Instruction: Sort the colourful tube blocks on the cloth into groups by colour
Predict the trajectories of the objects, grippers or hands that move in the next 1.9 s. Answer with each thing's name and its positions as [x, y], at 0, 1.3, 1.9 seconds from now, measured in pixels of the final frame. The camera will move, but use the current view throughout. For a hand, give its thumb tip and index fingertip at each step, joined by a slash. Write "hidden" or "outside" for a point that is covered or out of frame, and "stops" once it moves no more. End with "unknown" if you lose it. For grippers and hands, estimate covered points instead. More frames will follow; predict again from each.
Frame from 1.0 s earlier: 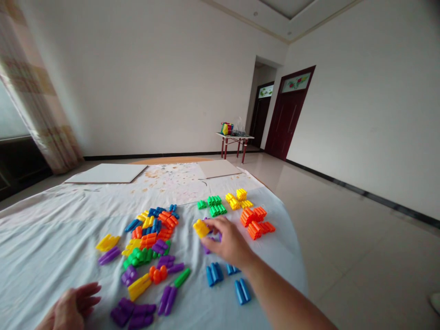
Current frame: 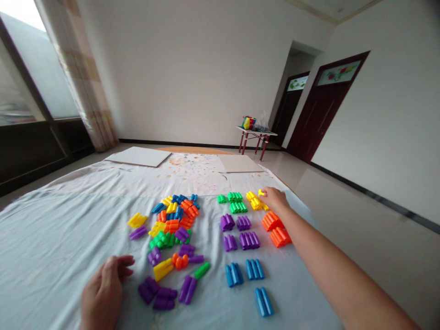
yellow two-tube block: [163, 270] [168, 282] [167, 270]
right hand: [262, 197]/[260, 194] [168, 274]/[158, 276] [161, 280]/[166, 269]

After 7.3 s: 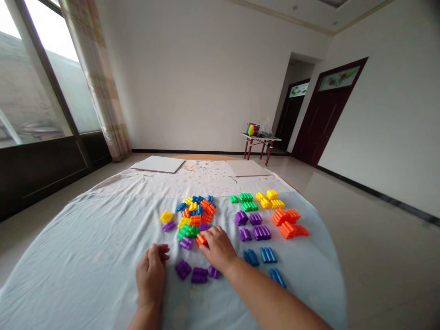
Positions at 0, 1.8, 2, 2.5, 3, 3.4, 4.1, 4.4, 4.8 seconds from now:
orange tube block: [201, 240] [292, 227] stops
purple two-tube block: [214, 272] [214, 272] [214, 272] [216, 267] [221, 279] [223, 279] [234, 259] [222, 283] [259, 225]
right hand: [202, 244]/[200, 236] [295, 225]/[290, 219] [259, 242]/[253, 235] [216, 277]/[213, 263] [226, 286]/[215, 277] [223, 292]/[216, 270] [232, 267]/[231, 254] [222, 303]/[220, 279] [258, 229]/[258, 222]

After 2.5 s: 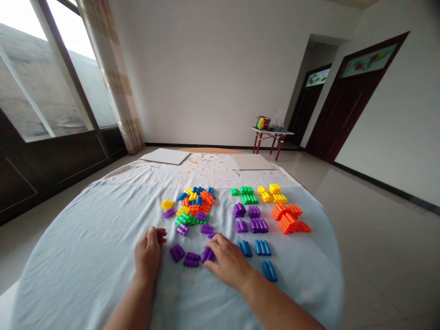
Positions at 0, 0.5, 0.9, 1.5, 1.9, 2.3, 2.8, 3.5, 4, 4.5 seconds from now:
purple two-tube block: [208, 255] [212, 267] [214, 267] [225, 249] [212, 270] [254, 218] [256, 222] stops
purple two-tube block: [192, 260] [192, 260] [192, 260] [192, 260] [192, 260] [192, 260] [192, 260] [192, 260] [197, 261] [198, 270]
left hand: [155, 227]/[163, 232] [153, 227]/[163, 232] [152, 228]/[161, 232] [153, 227]/[162, 232] [152, 228]/[162, 232] [153, 227]/[162, 232] [153, 227]/[162, 232] [152, 228]/[163, 232] [147, 229]/[154, 230] [160, 230]/[163, 230]
right hand: [206, 264]/[205, 250] [215, 273]/[206, 264] [212, 279]/[208, 257] [222, 256]/[223, 243] [210, 288]/[210, 266] [252, 222]/[254, 216] [255, 222]/[258, 218] [207, 259]/[202, 251] [202, 266]/[191, 258] [198, 279]/[191, 265]

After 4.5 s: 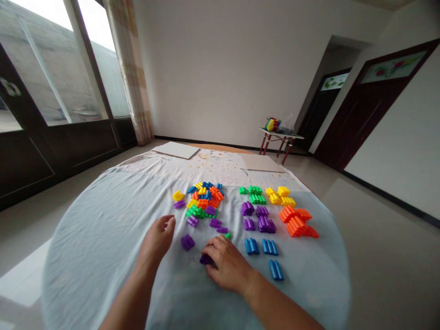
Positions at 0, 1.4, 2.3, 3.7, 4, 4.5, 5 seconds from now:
purple two-tube block: [207, 259] [271, 222] stops
green three-tube block: [194, 212] [194, 212] [194, 212] [201, 239] [203, 229] [210, 245] [201, 243]
yellow three-tube block: hidden [192, 204] [192, 204] [194, 231] stops
left hand: [173, 218]/[174, 219] [160, 222]/[157, 221] [161, 222]/[159, 222] [168, 220]/[168, 218] stops
right hand: [206, 268]/[200, 254] [277, 228]/[267, 214] [230, 235]/[218, 227] [200, 250]/[199, 231] [204, 255]/[197, 251] [204, 259]/[201, 245] [209, 261]/[201, 238]

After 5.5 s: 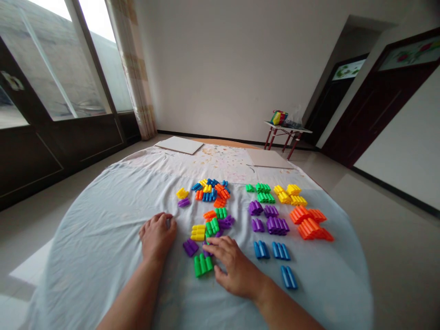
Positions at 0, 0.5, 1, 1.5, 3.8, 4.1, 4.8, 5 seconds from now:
green three-tube block: [203, 265] [203, 265] [207, 265] [197, 274] [262, 184] stops
left hand: [173, 219]/[172, 218] [192, 225]/[192, 224] [203, 268]/[207, 260] [201, 257]/[199, 253] unknown
right hand: [217, 269]/[202, 247] [209, 255]/[199, 248] [208, 255]/[200, 246] [218, 248]/[207, 237] [267, 187]/[261, 179] [269, 186]/[262, 176] [214, 243]/[208, 235] [210, 251]/[207, 241]

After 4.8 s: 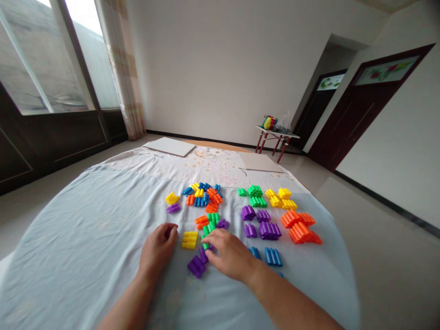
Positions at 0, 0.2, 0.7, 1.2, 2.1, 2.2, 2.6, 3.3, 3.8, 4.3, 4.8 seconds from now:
green three-tube block: [208, 230] [208, 230] [208, 232] [213, 245] [244, 187] [242, 189] stops
yellow two-tube block: [173, 199] [173, 199] [173, 199] [173, 199] [173, 199] [173, 199] [173, 199] [173, 199] [173, 199] [171, 205] [178, 230]
purple two-tube block: [204, 254] [204, 253] [208, 269] stops
left hand: [176, 228]/[178, 230] [176, 228]/[178, 229] [175, 228]/[177, 229] [175, 228]/[177, 229] [176, 228]/[177, 229] [176, 228]/[177, 230] [176, 228]/[178, 230] [172, 226]/[176, 227] [157, 223]/[164, 221] [150, 224]/[156, 219] [153, 222]/[160, 219]
right hand: [206, 253]/[200, 244] [202, 261]/[198, 250] [212, 233]/[206, 223] [227, 247]/[210, 240] [248, 189]/[239, 184] [247, 190]/[238, 186] [235, 189]/[228, 182] [195, 207]/[198, 196] [184, 198]/[189, 197] [164, 206]/[175, 202] [182, 218]/[187, 214]

